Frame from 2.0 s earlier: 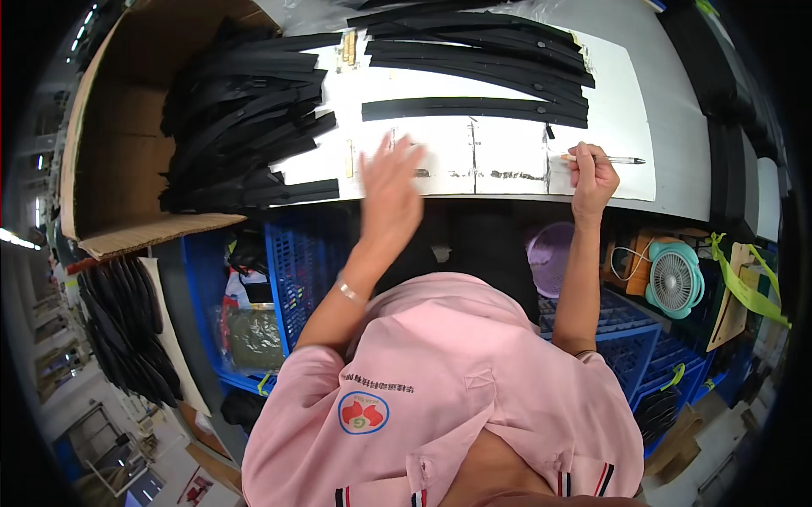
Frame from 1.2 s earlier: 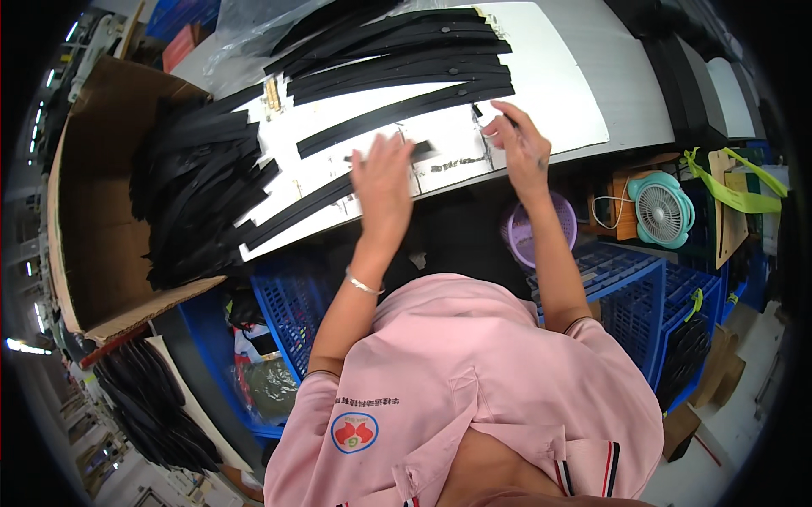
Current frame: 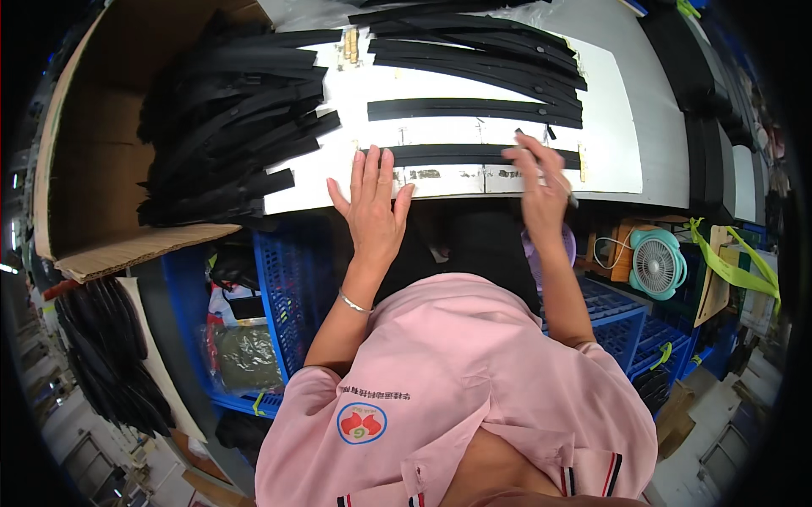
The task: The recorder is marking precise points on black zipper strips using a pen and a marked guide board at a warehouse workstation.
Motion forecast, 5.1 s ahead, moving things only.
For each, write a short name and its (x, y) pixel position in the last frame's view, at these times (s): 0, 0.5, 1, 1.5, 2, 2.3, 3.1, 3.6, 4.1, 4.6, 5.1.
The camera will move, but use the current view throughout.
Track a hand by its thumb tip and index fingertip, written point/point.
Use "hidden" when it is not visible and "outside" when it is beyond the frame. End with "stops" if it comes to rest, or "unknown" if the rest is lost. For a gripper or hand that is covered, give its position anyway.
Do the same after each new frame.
clear marking pen: (548, 174) (445, 138) (446, 143) (502, 143) (520, 140) (514, 141) (586, 149) (574, 146) (565, 150) (560, 155) (575, 152)
black zipper strip: (469, 155) (464, 157) (464, 155) (464, 154) (471, 155) (473, 155) (475, 154) (481, 156) (480, 153) (483, 156) (471, 89)
black zipper strip: (476, 108) (476, 108) (476, 108) (476, 108) (476, 108) (476, 108) (476, 108) (476, 108) (476, 108) (476, 108) (474, 62)
right hand: (516, 158)/(512, 147) (415, 142)/(413, 139) (416, 149)/(417, 151) (472, 139)/(462, 144) (495, 135)/(491, 138) (491, 135)/(488, 138) (564, 139)/(553, 142) (554, 137)/(547, 140) (549, 143)/(542, 147) (547, 149)/(543, 161) (557, 145)/(549, 147)

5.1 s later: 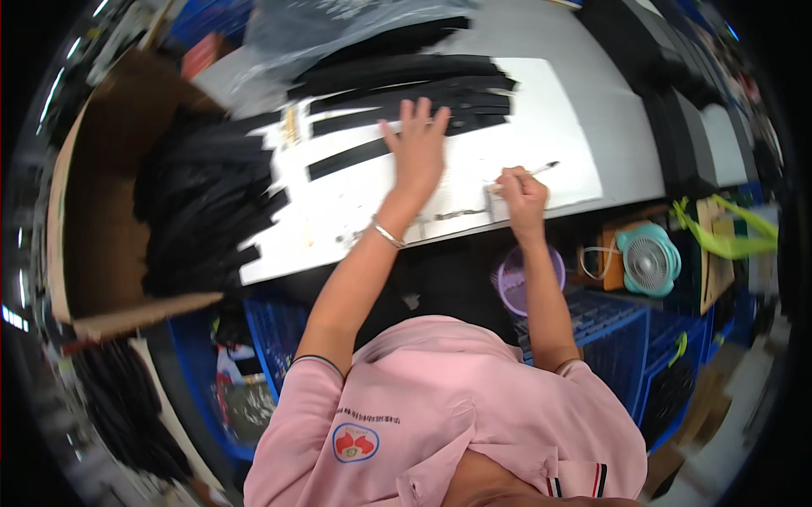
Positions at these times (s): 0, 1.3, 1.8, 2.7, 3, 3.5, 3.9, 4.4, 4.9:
clear marking pen: (524, 176) (533, 172) (448, 233) (530, 231) (524, 224) (386, 196) (383, 200) (383, 206) (460, 179)
black zipper strip: (406, 141) (406, 117) stops
black zipper strip: hidden (349, 226) (345, 210) (413, 204) stops
black zipper strip: hidden (352, 208) (343, 181) (332, 168) stops
left hand: (435, 137)/(442, 112) (422, 216)/(417, 201) (329, 211)/(326, 190) (380, 248)/(352, 217) (375, 250)/(343, 221) (380, 249)/(346, 220) unknown
right hand: (503, 174)/(496, 178) (510, 165)/(502, 168) (438, 216)/(430, 200) (522, 205)/(524, 188) (506, 200)/(506, 184) (357, 202)/(361, 200) (356, 205)/(359, 202) (355, 213)/(359, 217) (434, 175)/(431, 184)

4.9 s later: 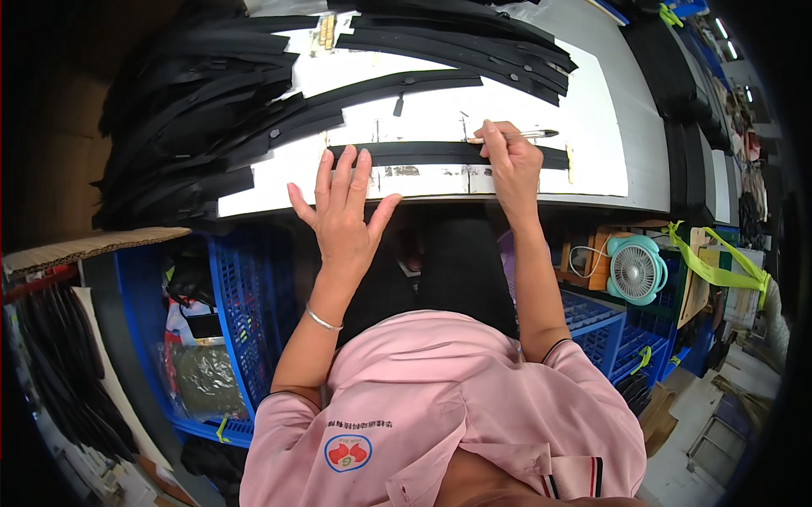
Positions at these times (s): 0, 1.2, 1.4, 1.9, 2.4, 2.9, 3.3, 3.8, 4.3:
clear marking pen: (513, 136) (514, 144) (580, 143) (563, 143) (558, 146) (570, 151) (537, 159) (576, 158) (559, 195)
black zipper strip: (450, 152) (451, 153) (449, 153) (451, 154) (452, 150) (454, 147) (449, 143) (470, 72) (469, 69)
black zipper strip: (363, 91) (363, 91) (363, 91) (363, 91) (363, 91) (363, 91) (351, 99) (435, 144) (453, 149)
left hand: (395, 199)/(366, 157) (449, 198)/(440, 159) (448, 198)/(441, 161) (521, 168)/(519, 155) unknown
right hand: (487, 124)/(476, 134) (490, 140)/(479, 155) (554, 130)/(538, 140) (543, 131)/(532, 141) (540, 139)/(532, 149) (544, 140)/(535, 147) (504, 146)/(521, 135) (559, 130)/(562, 119) (544, 177)/(557, 158)

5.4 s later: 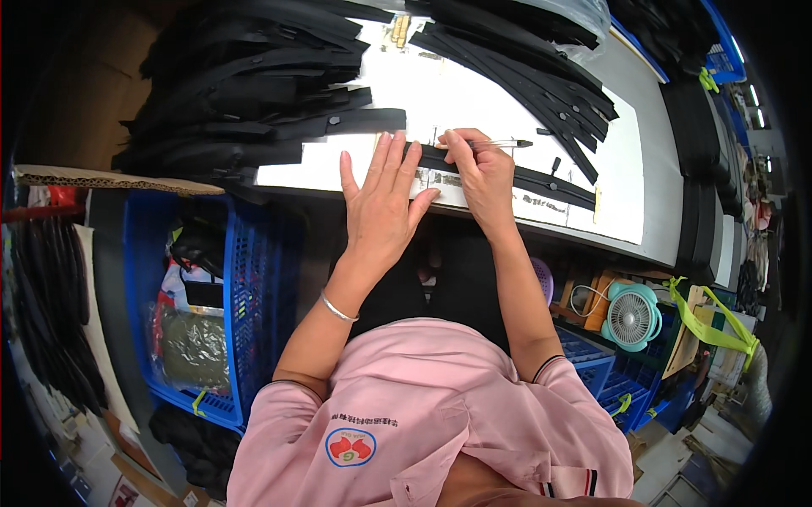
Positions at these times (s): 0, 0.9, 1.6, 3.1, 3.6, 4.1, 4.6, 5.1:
clear marking pen: (486, 144) (469, 155) (548, 168) (612, 191) (594, 188) (593, 193) (594, 194) (611, 207)
black zipper strip: (501, 170) hidden (504, 174) (491, 170) (489, 170) (486, 170) (482, 168) (500, 126)
right hand: (451, 134)/(442, 136) (436, 149)/(432, 158) (527, 151)/(516, 161) (592, 173)/(578, 176) (577, 173)/(567, 173) (576, 177)/(565, 181) (575, 182)/(564, 188) (597, 184)/(584, 181)

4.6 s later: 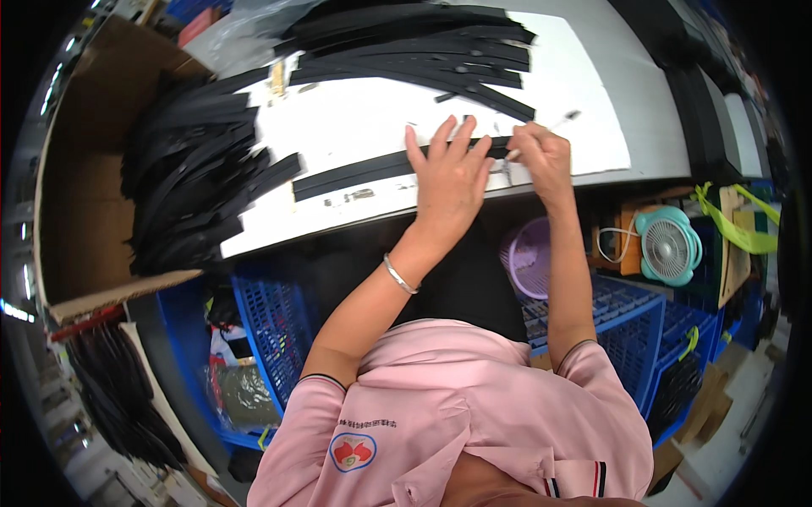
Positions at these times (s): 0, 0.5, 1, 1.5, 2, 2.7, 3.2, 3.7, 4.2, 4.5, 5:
clear marking pen: (543, 134) (568, 141) (562, 137) (491, 199) (542, 193) (441, 161) (375, 154) (376, 158) (468, 127) (472, 129) (459, 136)
black zipper strip: (409, 162) (414, 111) (409, 106) stops
black zipper strip: (218, 214) (218, 214) (226, 210) (363, 174) (411, 162) (398, 164) (403, 163) (408, 161) (415, 159) stops
left hand: (485, 165)/(483, 145) (454, 134)/(444, 103) (301, 167)/(295, 154) (462, 183)/(449, 140) (397, 206)/(365, 167) (366, 205)/(331, 174) unknown
right hand: (514, 131)/(508, 142) (539, 122)/(526, 125) (529, 121)/(520, 123) (474, 172)/(480, 145) (519, 176)/(542, 144) (402, 157)/(399, 150) (345, 159)/(350, 159) (345, 172)/(352, 178) (428, 126)/(420, 138) (440, 126)/(436, 138) (431, 130)/(430, 143)

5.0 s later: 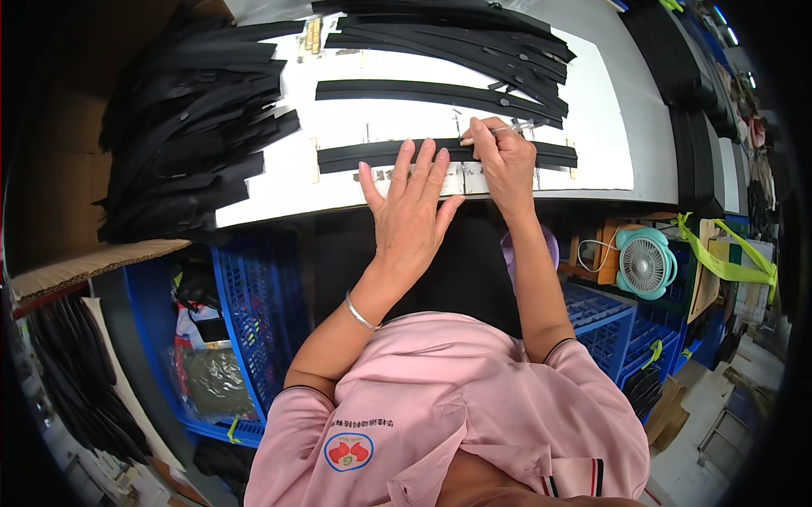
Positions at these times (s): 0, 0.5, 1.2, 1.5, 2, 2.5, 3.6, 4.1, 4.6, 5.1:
clear marking pen: (497, 133) (492, 135) (574, 141) (564, 139) (558, 143) (579, 153) (540, 131) (536, 122) (484, 168) (541, 179)
black zipper strip: (441, 93) (441, 93) (441, 93) (441, 93) (441, 93) (459, 61) hidden hidden hidden hidden
black zipper strip: (447, 150) (446, 149) (444, 151) (442, 146) (442, 146) (446, 102) hidden hidden hidden hidden
black zipper strip: hidden hidden hidden hidden hidden hidden hidden (252, 170) (396, 145) (462, 140)
left hand: (457, 200)/(444, 157) (451, 200)/(442, 155) (512, 166)/(511, 149) (521, 156)/(521, 149) (518, 157)/(518, 151) (513, 133)/(515, 91) (259, 120)/(257, 113) (396, 112)/(395, 101) (466, 139)/(480, 104) (430, 172)/(423, 132)
right hand: (472, 122)/(465, 134) (469, 136)/(468, 149) (550, 126)/(536, 136) (541, 128)/(531, 137) (538, 136)/(530, 145) (554, 141)/(543, 152) (529, 126)/(520, 132) (530, 116)/(523, 123) (488, 153)/(494, 136) (552, 167)/(557, 154)

